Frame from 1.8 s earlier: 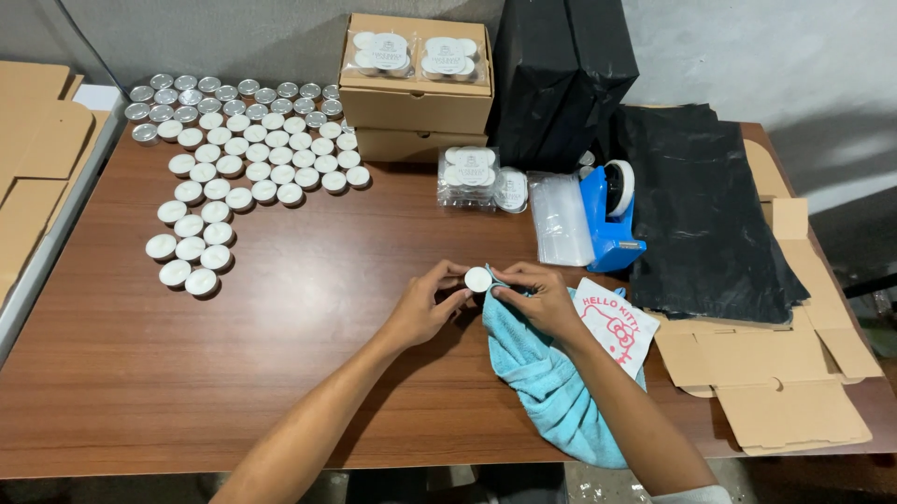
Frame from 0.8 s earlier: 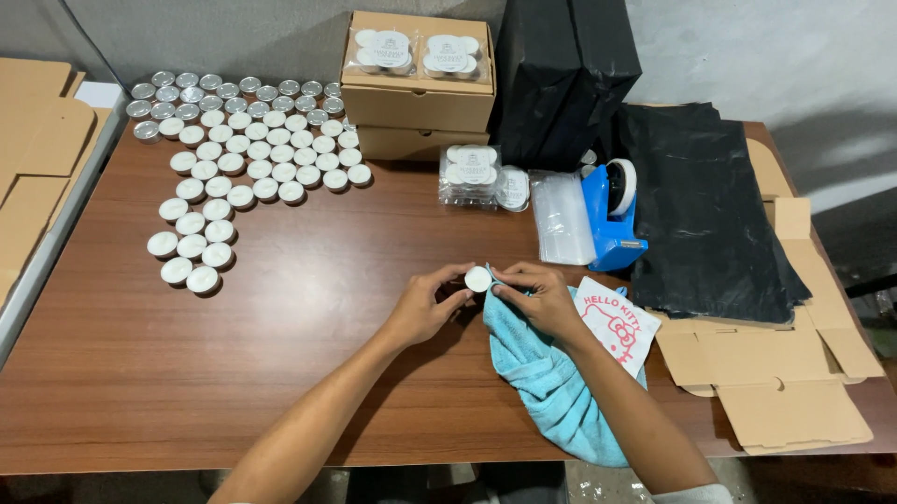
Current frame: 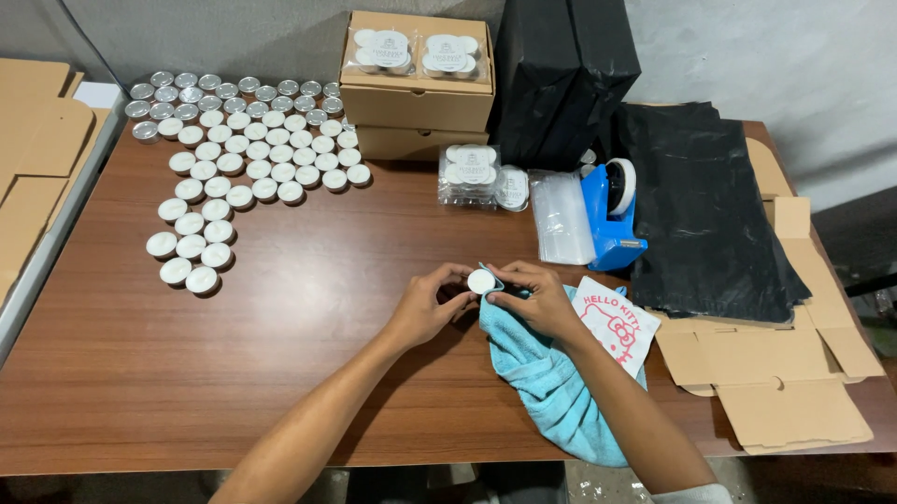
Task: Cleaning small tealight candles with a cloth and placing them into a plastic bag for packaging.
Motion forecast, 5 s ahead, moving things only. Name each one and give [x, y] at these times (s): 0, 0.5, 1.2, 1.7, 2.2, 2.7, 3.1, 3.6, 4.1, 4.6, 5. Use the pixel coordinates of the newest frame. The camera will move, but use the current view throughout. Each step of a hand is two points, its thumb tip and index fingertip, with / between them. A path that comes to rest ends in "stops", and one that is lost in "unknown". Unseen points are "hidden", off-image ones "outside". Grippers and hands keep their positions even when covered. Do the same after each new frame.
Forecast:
right hand: [486, 296]/[485, 267] [489, 292]/[488, 272] [492, 289]/[490, 270] [493, 296]/[481, 271] [492, 294]/[483, 275] [490, 294]/[482, 275] [486, 291]/[478, 279] [488, 296]/[480, 274] [489, 299]/[484, 277] [490, 290]/[484, 280] [492, 288]/[491, 284]

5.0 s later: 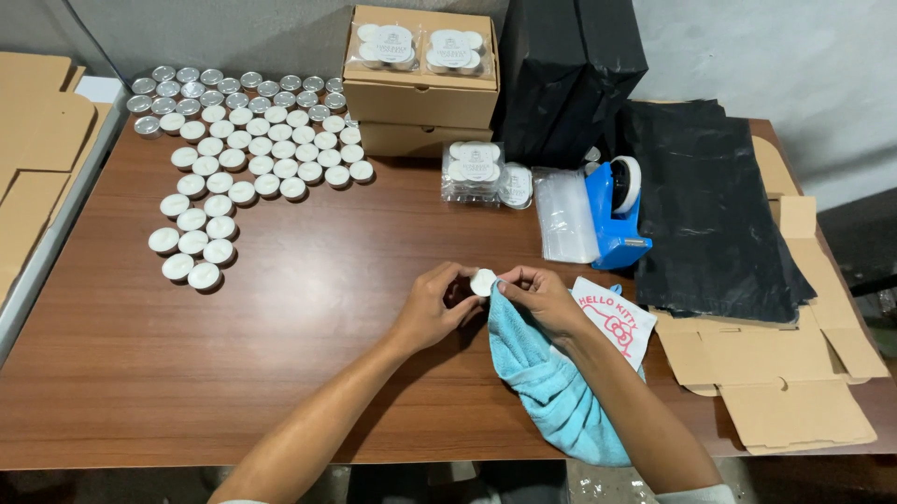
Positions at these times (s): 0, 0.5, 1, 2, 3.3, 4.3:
white tealight candle: [484, 283] [464, 262] [467, 225] stops
white tealight candle: [293, 188] [293, 188] [293, 188] [330, 213] [472, 281] [478, 286]
left hand: [477, 299]/[473, 275] [451, 283]/[447, 261] [459, 280]/[453, 251] [340, 228]/[324, 219] [472, 300]/[469, 271] [475, 306]/[476, 276]
right hand: [494, 286]/[493, 281] [494, 283]/[495, 274] [491, 287]/[492, 276] [494, 297]/[488, 273] [481, 299]/[490, 260] [485, 308]/[482, 268]

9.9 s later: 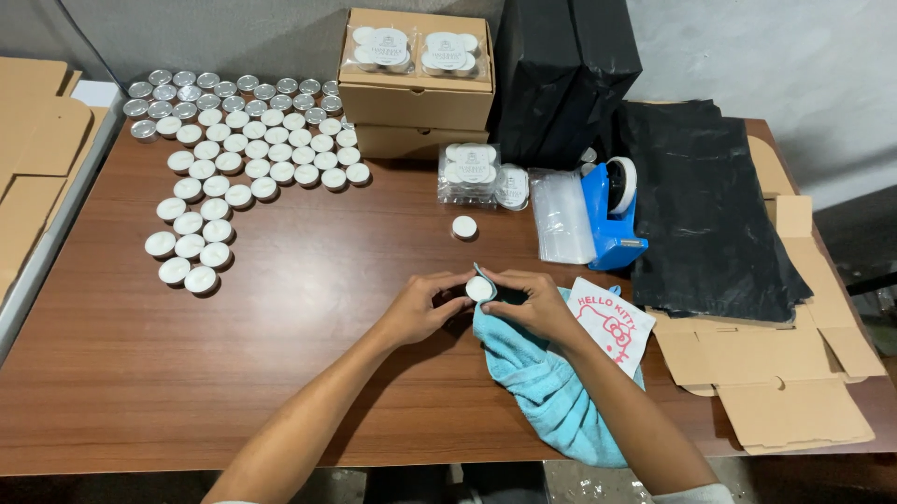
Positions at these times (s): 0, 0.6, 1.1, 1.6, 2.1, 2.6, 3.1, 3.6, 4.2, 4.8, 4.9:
right hand: [478, 306]/[477, 270] [489, 297]/[485, 278] [488, 298]/[486, 277] [491, 292]/[487, 273] [488, 295]/[485, 276] [489, 292]/[486, 276] [483, 304]/[480, 267] [484, 299]/[481, 274] [490, 295]/[486, 272] [479, 309]/[476, 271] [484, 302]/[481, 276]

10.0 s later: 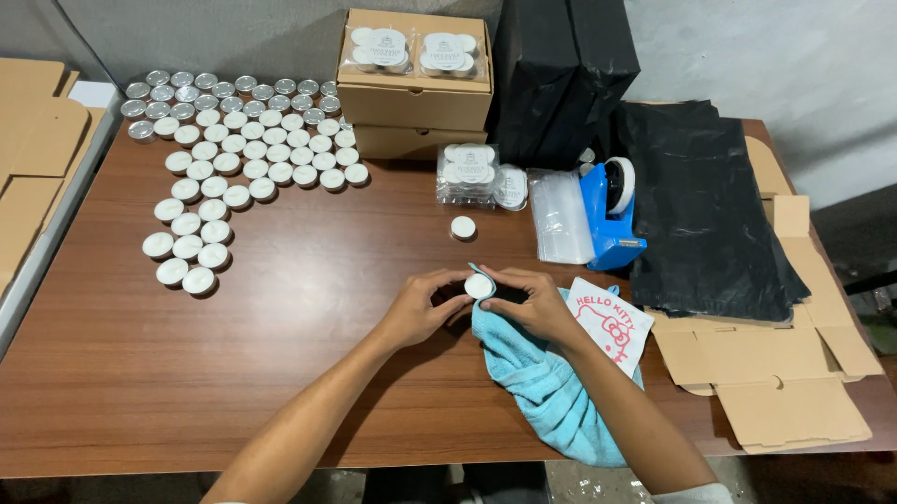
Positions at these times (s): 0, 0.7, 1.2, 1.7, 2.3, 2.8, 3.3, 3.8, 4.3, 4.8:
left hand: [473, 295]/[476, 273] [475, 304]/[474, 278] [474, 305]/[474, 278] [476, 306]/[471, 286] [480, 304]/[469, 286] [480, 307]/[467, 289] [481, 305]/[467, 288] [483, 307]/[466, 288] [479, 305]/[467, 284] [478, 305]/[475, 281]
right hand: [478, 304]/[476, 269] [491, 293]/[477, 271] [489, 292]/[477, 275] [488, 293]/[478, 283] [490, 286]/[479, 278] [491, 284]/[480, 275] [492, 281]/[480, 273] [491, 281]/[479, 273] [491, 280]/[481, 268] [481, 315]/[478, 267]

